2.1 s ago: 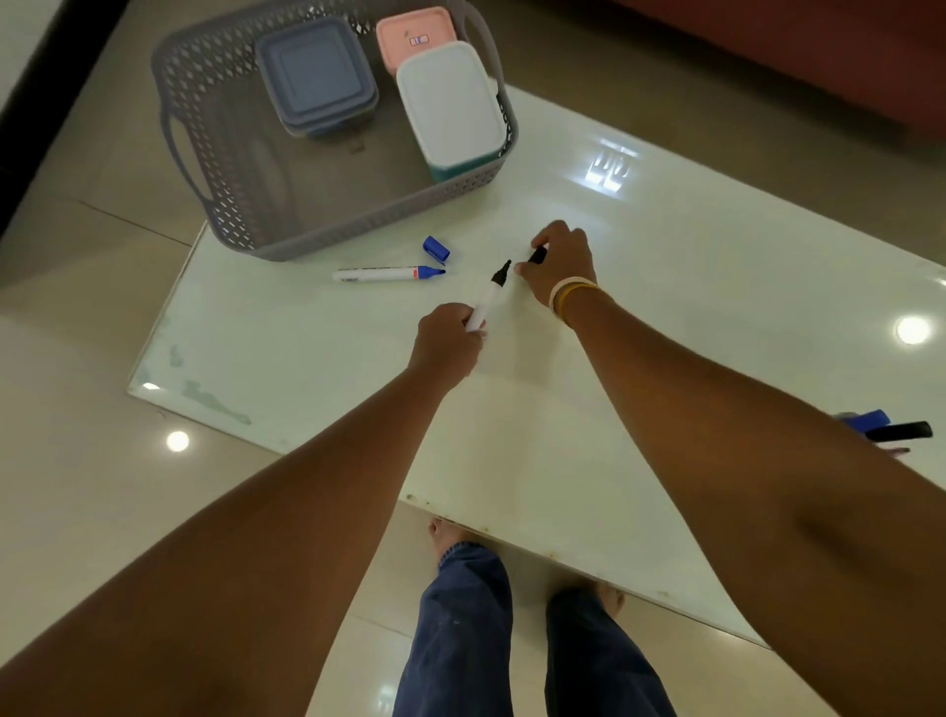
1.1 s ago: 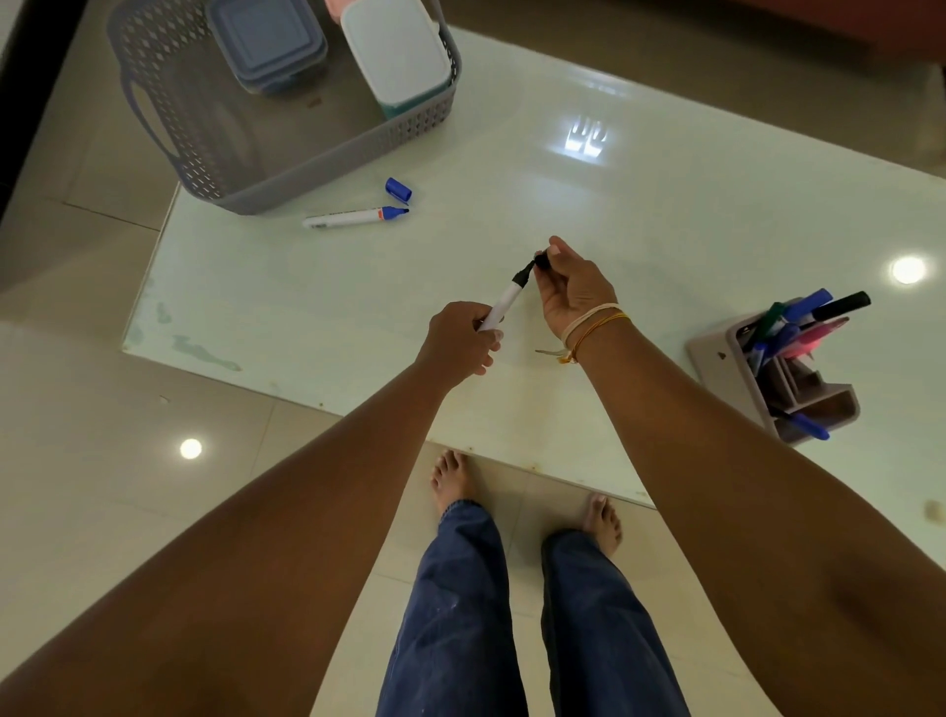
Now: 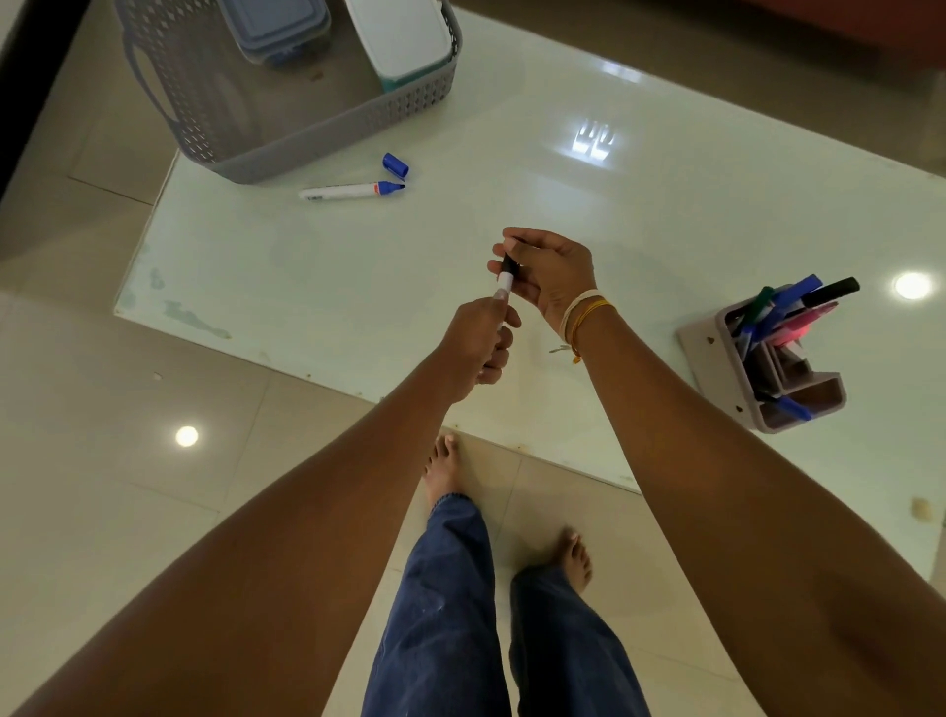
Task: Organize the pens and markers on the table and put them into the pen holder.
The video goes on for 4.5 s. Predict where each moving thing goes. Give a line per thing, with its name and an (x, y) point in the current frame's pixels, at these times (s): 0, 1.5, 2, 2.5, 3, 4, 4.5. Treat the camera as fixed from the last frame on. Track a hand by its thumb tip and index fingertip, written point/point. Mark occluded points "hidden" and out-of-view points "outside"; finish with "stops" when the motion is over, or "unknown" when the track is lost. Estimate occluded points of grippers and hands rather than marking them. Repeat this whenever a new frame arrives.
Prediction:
white marker with black tip: (503, 290) (842, 395) stops
black marker cap: (511, 265) (878, 392) stops
white marker with blue tip: (350, 191) (350, 191) (350, 191) (350, 191) (372, 205) (532, 304) (597, 327)
blue marker cap: (395, 166) (395, 166) (395, 166) (393, 165) (444, 198) (565, 279) (630, 297)
left hand: (505, 295)/(517, 328) (740, 418)/(726, 417) (542, 344)/(551, 351) (323, 221)/(341, 220) (355, 226)/(347, 206) (519, 319)/(517, 314) (599, 320)/(621, 339)
right hand: (511, 254)/(508, 241) outside/(936, 356) (622, 270)/(589, 276) (414, 182)/(387, 147) (443, 185)/(455, 173) (569, 269)/(580, 267) (639, 288)/(639, 286)

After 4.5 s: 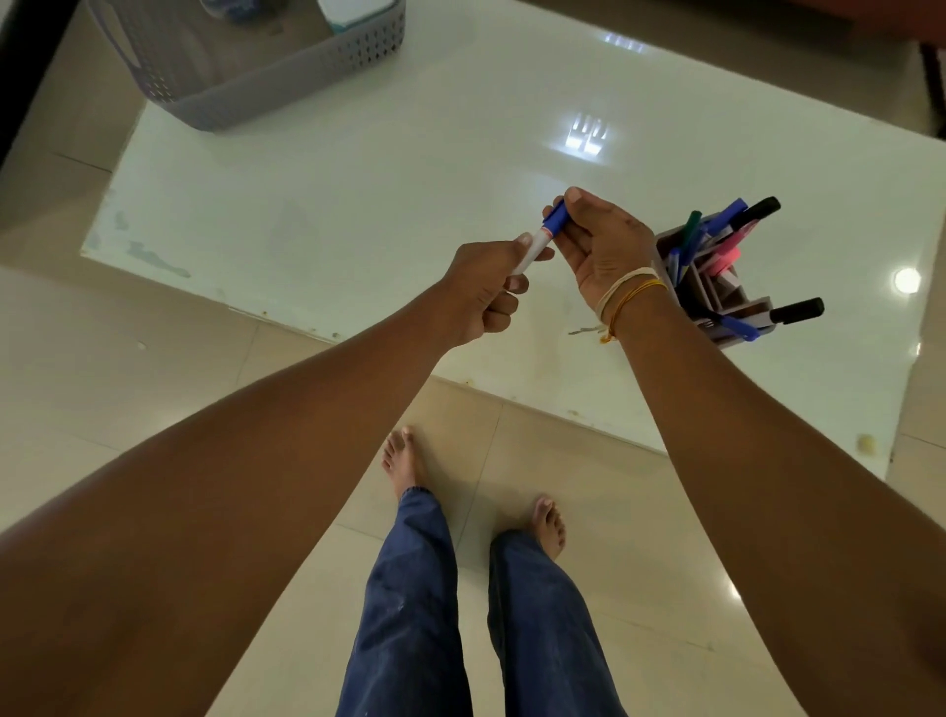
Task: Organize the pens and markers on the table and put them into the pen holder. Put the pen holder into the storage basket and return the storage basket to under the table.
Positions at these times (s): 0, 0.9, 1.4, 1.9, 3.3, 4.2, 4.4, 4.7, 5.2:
white marker with black tip: (767, 318) (767, 318) (767, 318) (736, 305) outside outside outside outside outside
black marker cap: (798, 310) (798, 310) (798, 310) (759, 300) outside outside outside outside outside
white marker with blue tip: (531, 253) (842, 289) (745, 327) (700, 319) (203, 22) outside outside outside (287, 6)
blue marker cap: (557, 217) outside (792, 326) (739, 318) outside outside outside outside outside
beige pen holder with pens: (709, 291) (709, 291) (701, 286) (677, 279) outside outside (183, 3) outside (247, 45)
gray storage basket with containers: (248, 40) (248, 40) (248, 40) (248, 40) (248, 40) (248, 40) (248, 40) (248, 40) (286, 16)
left hand: (524, 236)/(548, 257) (681, 321)/(676, 328) (688, 305)/(670, 317) (651, 290)/(640, 258) outside outside/(170, 11) (186, 28)/(190, 40) (136, 41)/(142, 58) (198, 118)/(203, 121)
right hand: (563, 205)/(562, 203) (925, 240)/(943, 237) (919, 280)/(889, 304) (725, 318)/(703, 311) (230, 3)/(253, 21) outside outside outside (304, 65)/(338, 82)

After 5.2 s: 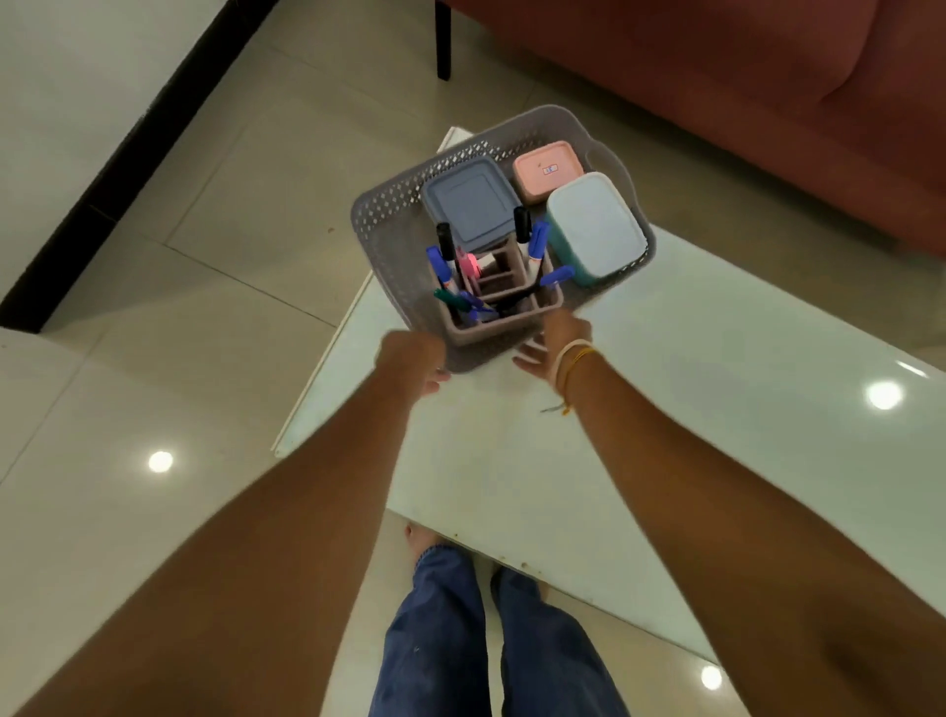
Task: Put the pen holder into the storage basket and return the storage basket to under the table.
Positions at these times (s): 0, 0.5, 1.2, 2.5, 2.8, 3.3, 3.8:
white marker with black tip: (523, 244) (548, 328) (523, 560) (429, 654) (461, 548) (488, 476) (500, 453)
black marker cap: (522, 223) (544, 309) (517, 544) (423, 646) (458, 541) (486, 469) (499, 446)
white marker with blue tip: (535, 262) (563, 341) (541, 572) (442, 663) (473, 557) (498, 483) (511, 459)
blue marker cap: (538, 239) (563, 320) (538, 553) (439, 652) (471, 548) (498, 476) (510, 452)
beige pen holder with pens: (497, 296) (533, 389) (519, 622) (422, 686) (455, 577) (483, 502) (497, 474)
gray storage basket with containers: (503, 239) (513, 309) (489, 487) (411, 580) (444, 497) (470, 441) (484, 421)
left hand: (436, 353)/(435, 350) (480, 451)/(469, 446) (420, 683)/(431, 656) outside/(358, 705) (397, 614)/(402, 599) (436, 535)/(435, 527) (458, 519)/(461, 504)
right hand: (542, 316)/(555, 318) (559, 426)/(558, 413) (542, 650)/(544, 626) (448, 716)/(450, 698) (473, 603)/(478, 588) (504, 510)/(512, 501) (518, 492)/(521, 485)

